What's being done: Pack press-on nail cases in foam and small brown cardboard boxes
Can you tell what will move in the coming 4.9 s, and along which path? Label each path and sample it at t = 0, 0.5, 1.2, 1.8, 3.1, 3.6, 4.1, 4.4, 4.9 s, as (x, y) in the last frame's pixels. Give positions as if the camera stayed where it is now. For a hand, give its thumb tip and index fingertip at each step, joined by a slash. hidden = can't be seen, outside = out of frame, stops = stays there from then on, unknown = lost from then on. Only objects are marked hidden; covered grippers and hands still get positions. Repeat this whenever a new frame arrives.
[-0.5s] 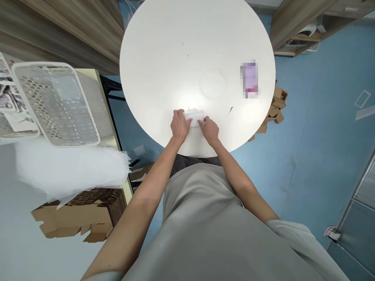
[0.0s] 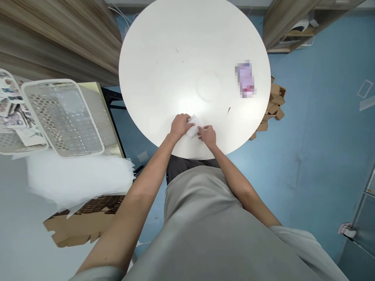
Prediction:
white foam-wrapped nail case: (194, 126) (165, 126) (147, 105) stops
small brown cardboard box: (79, 227) (79, 227) (79, 227) (79, 227) (86, 228) (74, 236) outside (22, 188) (181, 120)
left hand: (193, 124)/(192, 120) (161, 124)/(158, 125) (144, 108)/(142, 103) (144, 163)/(146, 159) (113, 218)/(116, 211) (105, 235)/(104, 231) (69, 269)/(37, 268) (114, 215)/(97, 207) (190, 145)/(203, 135)
right hand: (199, 126)/(202, 127) (170, 126)/(172, 123) (153, 104)/(157, 104) (159, 142)/(161, 143) (150, 196)/(154, 194) (151, 200)/(154, 199) (143, 198)/(148, 196) (140, 187)/(145, 179) (209, 131)/(205, 130)

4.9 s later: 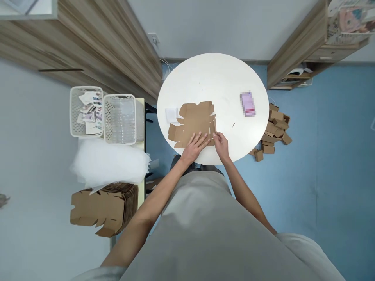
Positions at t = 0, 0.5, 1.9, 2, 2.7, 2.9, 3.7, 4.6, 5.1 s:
small brown cardboard box: (195, 125) (205, 124) (201, 129) (201, 129) (200, 126) stops
left hand: (198, 146)/(210, 139) (210, 148)/(213, 142) (195, 144)/(192, 129) (195, 148)/(193, 129) (190, 140)/(192, 132) (190, 140)/(186, 128) (193, 136)/(190, 136) (191, 138)/(191, 136) (190, 138)/(191, 136)
right hand: (214, 133)/(211, 135) (223, 134)/(223, 133) (203, 150)/(208, 126) (205, 150)/(207, 127) (208, 142)/(207, 126) (207, 142)/(206, 126) (204, 142)/(206, 124) (219, 135)/(221, 135) (207, 136)/(208, 138)

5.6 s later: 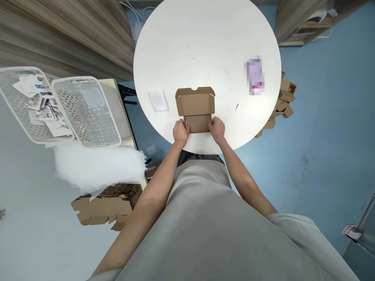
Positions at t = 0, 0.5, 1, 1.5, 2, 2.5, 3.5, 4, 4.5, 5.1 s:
white foam-wrapped nail case: (158, 101) (158, 101) (157, 98) (152, 99) (184, 128) (199, 129) (198, 121) (196, 125) (199, 122) (198, 122)
left hand: (185, 127)/(186, 125) (168, 110)/(164, 109) (165, 102)/(153, 99) (158, 105)/(155, 104) (176, 134)/(178, 135) (192, 133)/(194, 131) (198, 127)/(196, 119) (196, 126)/(195, 126) (193, 122)/(194, 125) (183, 112)/(182, 113)
right hand: (212, 124)/(211, 125) (210, 120)/(215, 123) (214, 124)/(217, 127) (212, 124)/(213, 127) (190, 126)/(193, 124) (202, 124)/(207, 123) (201, 117)/(203, 122) (200, 122)/(201, 123) (200, 120)/(202, 119) (212, 112)/(211, 111)

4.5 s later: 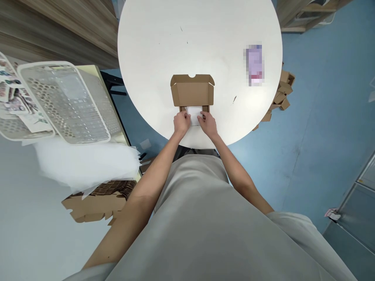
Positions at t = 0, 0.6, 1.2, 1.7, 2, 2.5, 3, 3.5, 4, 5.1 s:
small brown cardboard box: (193, 98) (194, 101) (194, 107) (195, 121) (196, 128) (197, 130) (199, 130) (200, 127) (200, 124) (202, 130)
left hand: (189, 116)/(189, 119) (178, 105)/(176, 106) (183, 106)/(173, 95) (185, 129)/(182, 114) (191, 142)/(188, 129) (190, 136)/(190, 140) (193, 136)/(193, 137) (190, 134)/(191, 131) unknown
right hand: (196, 114)/(198, 112) (208, 106)/(208, 104) (205, 103)/(207, 94) (208, 127)/(207, 113) (205, 137)/(207, 121) (212, 131)/(211, 130) (211, 131)/(211, 135) (211, 134)/(210, 135) (213, 133)/(212, 129) (214, 128)/(215, 132)

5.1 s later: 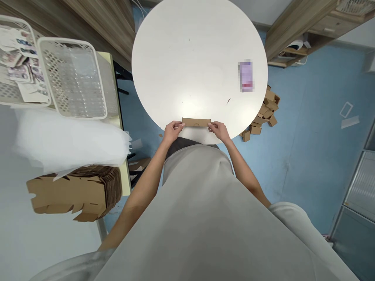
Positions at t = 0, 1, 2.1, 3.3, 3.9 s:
small brown cardboard box: (196, 123) (194, 120) (184, 117) (227, 133) (264, 154)
left hand: (184, 124)/(182, 123) (184, 124)/(183, 120) (174, 123)/(170, 122) (221, 140)/(210, 138) (260, 157)/(252, 154)
right hand: (208, 123)/(208, 127) (205, 128)/(204, 122) (192, 123)/(198, 123) (241, 138)/(238, 136) (275, 157)/(272, 158)

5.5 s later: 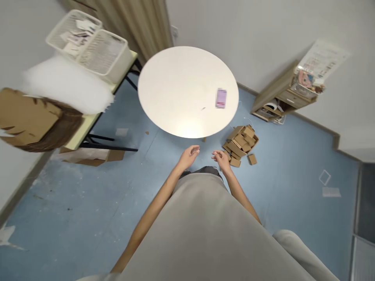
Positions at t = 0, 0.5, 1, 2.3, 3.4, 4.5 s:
clear plastic nail case: hidden hidden hidden (107, 46) (119, 64) (127, 58)
left hand: (199, 151)/(200, 148) (153, 127)/(156, 125) (116, 97)/(120, 102) (114, 50)/(109, 42) (112, 63)/(132, 62) (117, 50)/(131, 53)
right hand: (213, 151)/(213, 152) (164, 124)/(168, 128) (145, 91)/(149, 99) (108, 63)/(119, 76) (110, 67)/(126, 61) (123, 69)/(137, 54)

